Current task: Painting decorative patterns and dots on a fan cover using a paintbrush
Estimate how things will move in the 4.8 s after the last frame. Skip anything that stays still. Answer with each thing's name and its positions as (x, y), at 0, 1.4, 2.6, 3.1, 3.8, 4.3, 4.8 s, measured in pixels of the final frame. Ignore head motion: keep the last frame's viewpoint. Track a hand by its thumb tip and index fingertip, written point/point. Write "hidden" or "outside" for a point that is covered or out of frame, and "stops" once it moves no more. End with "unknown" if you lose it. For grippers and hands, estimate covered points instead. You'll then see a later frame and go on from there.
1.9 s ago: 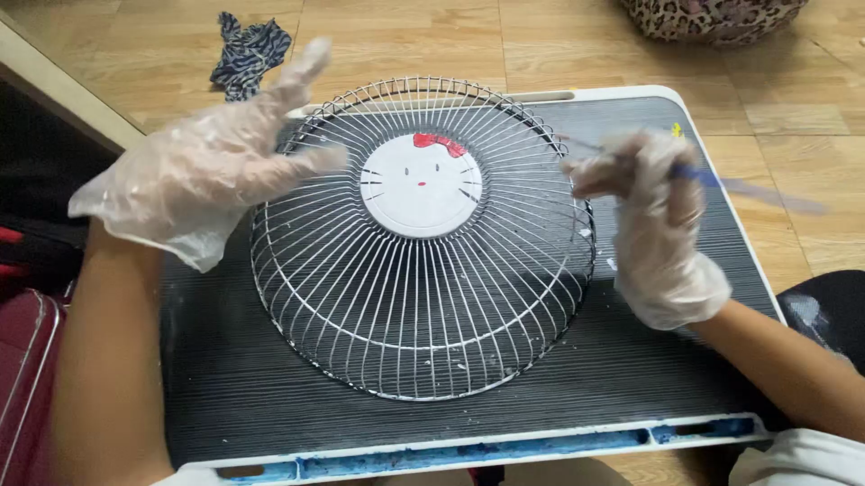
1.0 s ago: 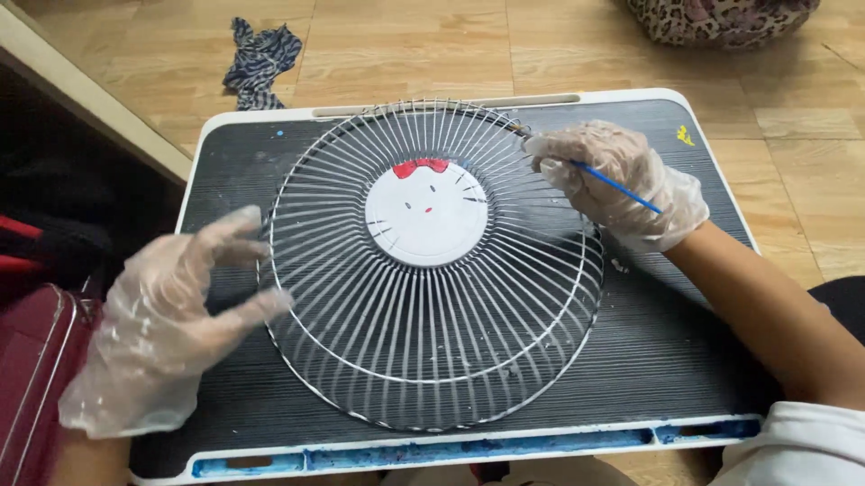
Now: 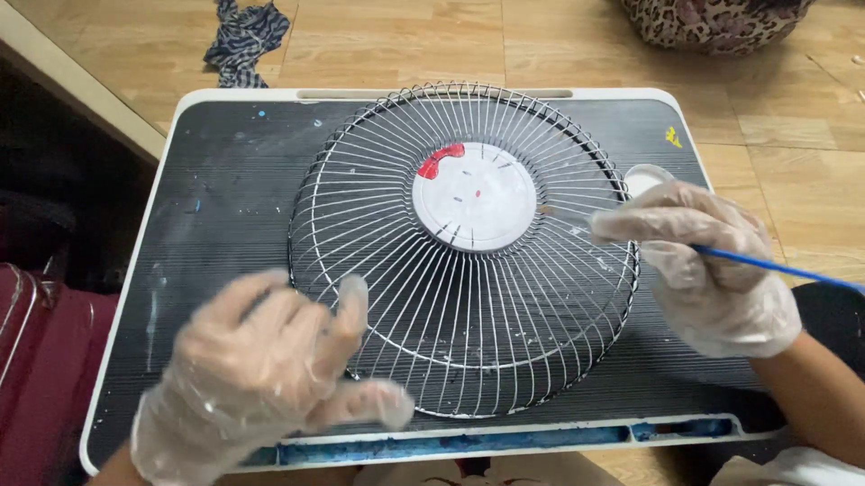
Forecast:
blue paintbrush: (703, 250) (667, 260) (647, 371) (650, 387) (659, 399) (643, 379) (639, 375)
left hand: (403, 385)/(358, 276) (408, 155)/(396, 115) (402, 159)/(399, 123) stops
right hand: (683, 201)/(619, 213) (613, 292)/(583, 289) (548, 392)/(527, 359) (543, 388)/(526, 362) (562, 390)/(544, 372) (547, 383)/(521, 355) (555, 387)/(520, 362)

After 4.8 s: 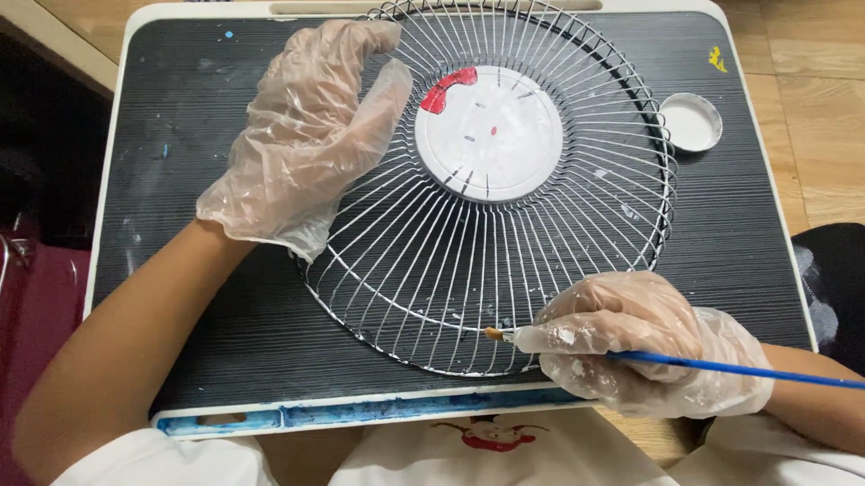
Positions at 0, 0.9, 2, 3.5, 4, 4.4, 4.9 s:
blue paintbrush: (672, 360) (670, 358) (664, 413) (686, 340) (686, 338) (717, 280) (723, 315)
right hand: (568, 366)/(530, 337) (572, 372)/(536, 331) (545, 367)/(543, 350) (556, 337)/(582, 319) (567, 338)/(569, 316) (607, 307)/(584, 288) (698, 331)/(615, 312)

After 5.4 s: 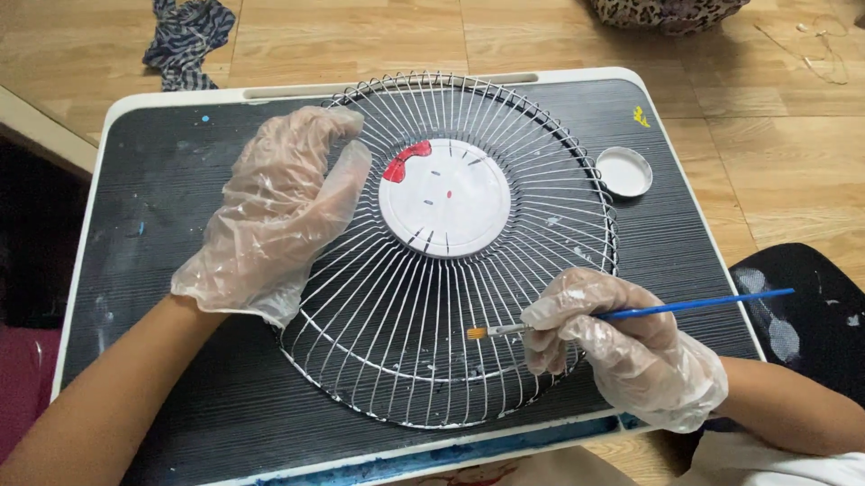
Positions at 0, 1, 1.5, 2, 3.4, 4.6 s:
round wire fan cover with Hello Kitty center: (445, 225) (448, 221) (447, 220) (448, 217) (474, 223) (444, 219)
blue paintbrush: (629, 313) (614, 411) (633, 388) (629, 372) (659, 364) (651, 365)
left hand: (353, 167)/(356, 127) (357, 160)/(361, 126) (356, 160)/(359, 126) (359, 158)/(362, 123) (391, 157)/(393, 106) (363, 155)/(362, 123)
right hand: (576, 328)/(543, 316) (528, 407)/(515, 388) (546, 346)/(531, 365) (555, 379)/(538, 374) (600, 374)/(595, 374) (593, 382)/(589, 373)

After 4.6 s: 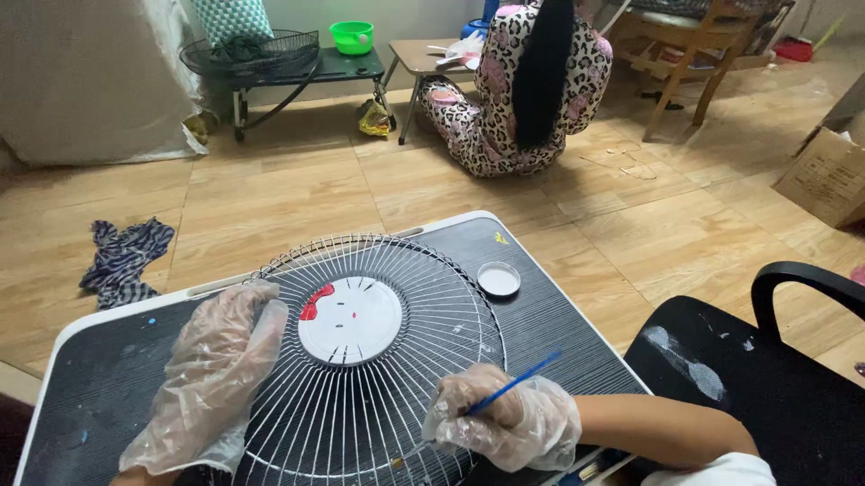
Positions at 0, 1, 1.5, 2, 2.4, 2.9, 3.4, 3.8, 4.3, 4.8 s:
round wire fan cover with Hello Kitty center: (351, 347) (353, 350) (352, 350) (354, 352) (363, 349) (370, 339) (361, 346) stops
blue paintbrush: (480, 405) (481, 430) (478, 436) (483, 444) (514, 403) (508, 379) (525, 399) (523, 409) (516, 417) (519, 422)
left hand: (275, 315)/(273, 293) (276, 323)/(273, 291) (269, 337)/(276, 298) (262, 334)/(272, 296) (270, 319)/(273, 292) (269, 332)/(280, 296) (261, 329)/(273, 298) (259, 324)/(270, 297) stops
right hand: (445, 431)/(443, 426) (439, 460)/(454, 459) (456, 463)/(448, 445) (444, 456)/(446, 450) (462, 422)/(463, 418) (462, 405)/(460, 392) (456, 419)/(450, 413) (452, 433)/(454, 426) (447, 437)/(448, 429) (452, 455)/(451, 443)

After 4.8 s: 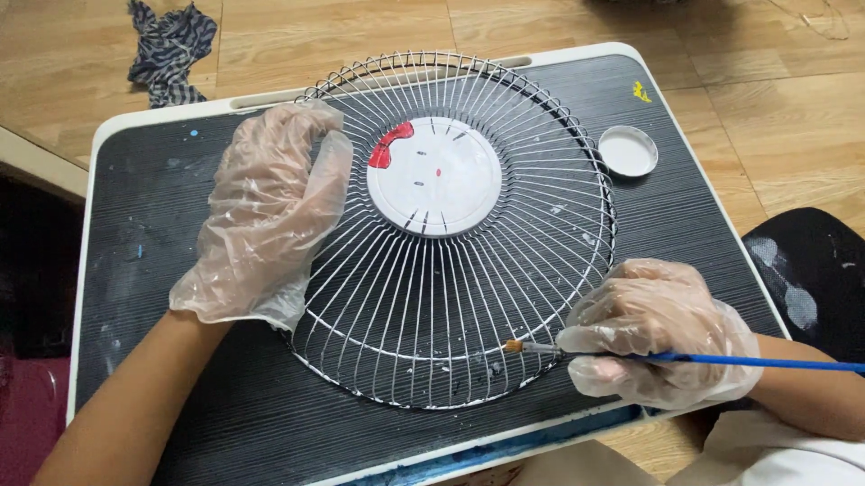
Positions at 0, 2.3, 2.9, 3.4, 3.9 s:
blue paintbrush: (683, 358) hidden hidden (539, 312) (578, 327)

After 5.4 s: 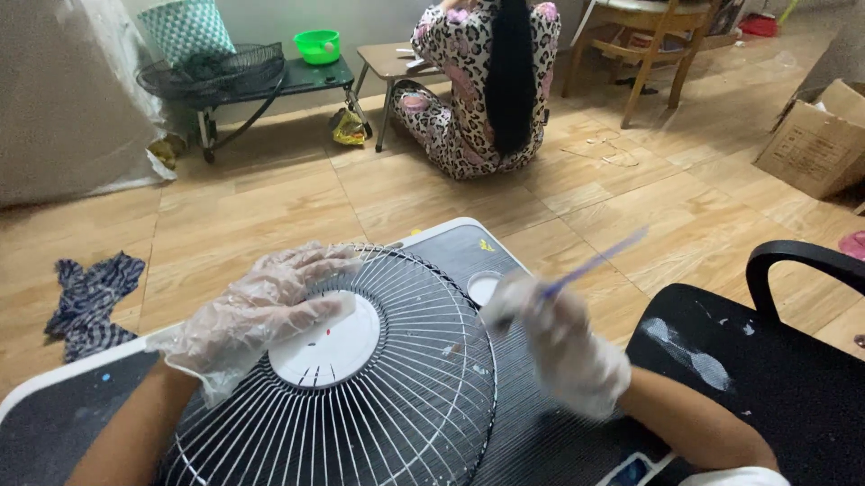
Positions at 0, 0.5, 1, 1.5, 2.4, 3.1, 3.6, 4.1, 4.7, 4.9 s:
blue paintbrush: (556, 288) (515, 238) (516, 236) (499, 247) (539, 219) (517, 226) (513, 234) (512, 232) (523, 225) (523, 225)
left hand: (339, 304)/(355, 270) (334, 294)/(345, 266) (323, 294)/(342, 264) (322, 283)/(340, 249) (324, 291)/(338, 265) stops
right hand: (528, 323)/(524, 317) (501, 242)/(495, 271) (500, 242)/(491, 265) (481, 257)/(477, 284) (515, 215)/(505, 246) (489, 238)/(489, 247) (488, 246)/(489, 257) (487, 245)/(490, 256) (496, 229)/(493, 247) (499, 231)/(492, 246)

